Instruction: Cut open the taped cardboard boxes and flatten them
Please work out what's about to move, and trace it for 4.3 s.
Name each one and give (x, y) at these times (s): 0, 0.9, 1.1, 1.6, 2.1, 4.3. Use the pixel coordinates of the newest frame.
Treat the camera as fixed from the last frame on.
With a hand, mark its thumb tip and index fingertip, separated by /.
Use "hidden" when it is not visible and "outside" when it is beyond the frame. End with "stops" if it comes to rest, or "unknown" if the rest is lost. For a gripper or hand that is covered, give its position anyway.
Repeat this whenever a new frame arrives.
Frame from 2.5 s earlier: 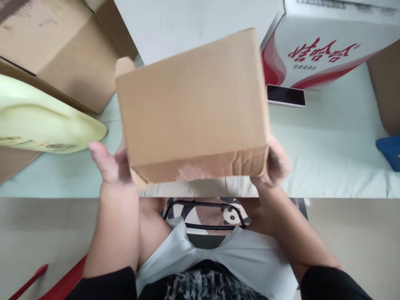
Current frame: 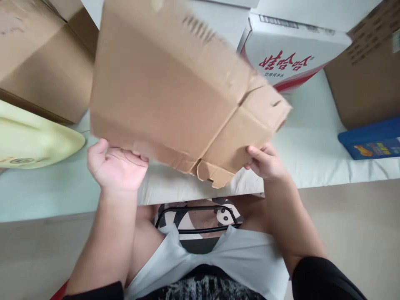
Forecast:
small taped cardboard box: (184, 96) (289, 95) (308, 94) stops
small taped cardboard box: (41, 58) (41, 58) (41, 58) (41, 58) (41, 58) (163, 177)
left hand: (105, 137)/(115, 131) (132, 145)/(141, 145) (126, 146)/(137, 145) (131, 143)/(123, 154) (126, 137)/(114, 152) (94, 160)/(110, 139)

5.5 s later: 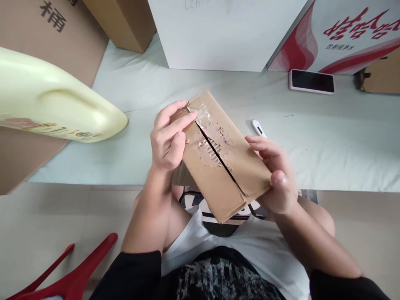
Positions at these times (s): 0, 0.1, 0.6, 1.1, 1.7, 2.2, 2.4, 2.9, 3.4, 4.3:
small taped cardboard box: (220, 157) (221, 157) (217, 122) (221, 89) (219, 129) (210, 151) (224, 167) (250, 182) (257, 188) (258, 184)
white utility knife: (259, 130) (259, 130) (259, 130) (259, 130) (259, 130) (259, 130) (267, 134) (363, 135) (307, 145) (294, 165)
right hand: (272, 176)/(250, 151) (268, 176)/(246, 154) (254, 176)/(234, 149) (265, 163)/(268, 126) (268, 155)/(259, 139) (274, 147)/(263, 136) (265, 144)/(265, 133) (327, 122)/(343, 137) (269, 150)/(262, 139) (262, 157)/(254, 146)

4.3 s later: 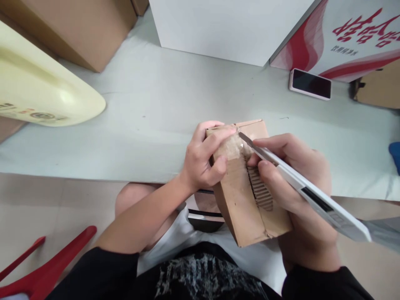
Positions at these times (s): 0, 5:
small taped cardboard box: (247, 185) (216, 116)
white utility knife: (306, 188) (295, 145)
right hand: (257, 163)/(250, 151) (260, 146)/(264, 148)

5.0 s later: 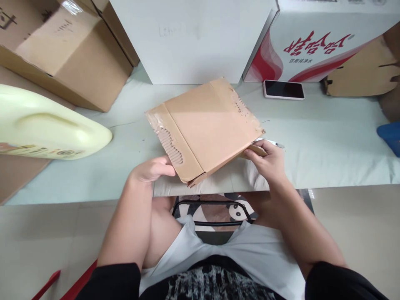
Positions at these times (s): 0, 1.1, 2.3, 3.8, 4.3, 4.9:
small taped cardboard box: (203, 131) (208, 146) (222, 168) (224, 175) (194, 118) (258, 95)
right hand: (244, 150)/(250, 152) (271, 143)/(260, 146) (258, 140)/(257, 142) (249, 156)/(249, 148) (277, 143)/(259, 144) (298, 139)/(299, 139)

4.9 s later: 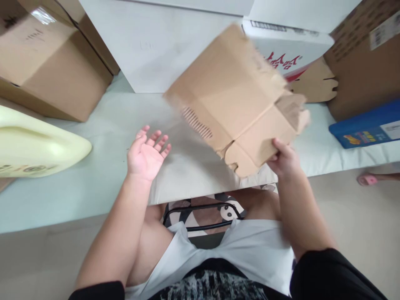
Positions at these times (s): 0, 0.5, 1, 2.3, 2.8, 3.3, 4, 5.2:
small taped cardboard box: (234, 104) (373, 87) (316, 79) stops
small cardboard box with tabbed flaps: (53, 62) (53, 62) (53, 62) outside (43, 71) (30, 73) (202, 126) (193, 150)
left hand: (148, 133)/(146, 129) (157, 134)/(157, 139) (154, 137)/(154, 145) (129, 154)/(132, 168) (145, 174)/(149, 185) (136, 165)/(139, 179) (143, 168)/(152, 156) (146, 136)/(145, 129)
right hand: (270, 140)/(272, 140) (368, 121)/(374, 114) (318, 104)/(320, 102) (39, 71)/(36, 71) (163, 120)/(161, 115) (58, 92)/(53, 91) (240, 162)/(234, 169) (247, 169)/(231, 144)

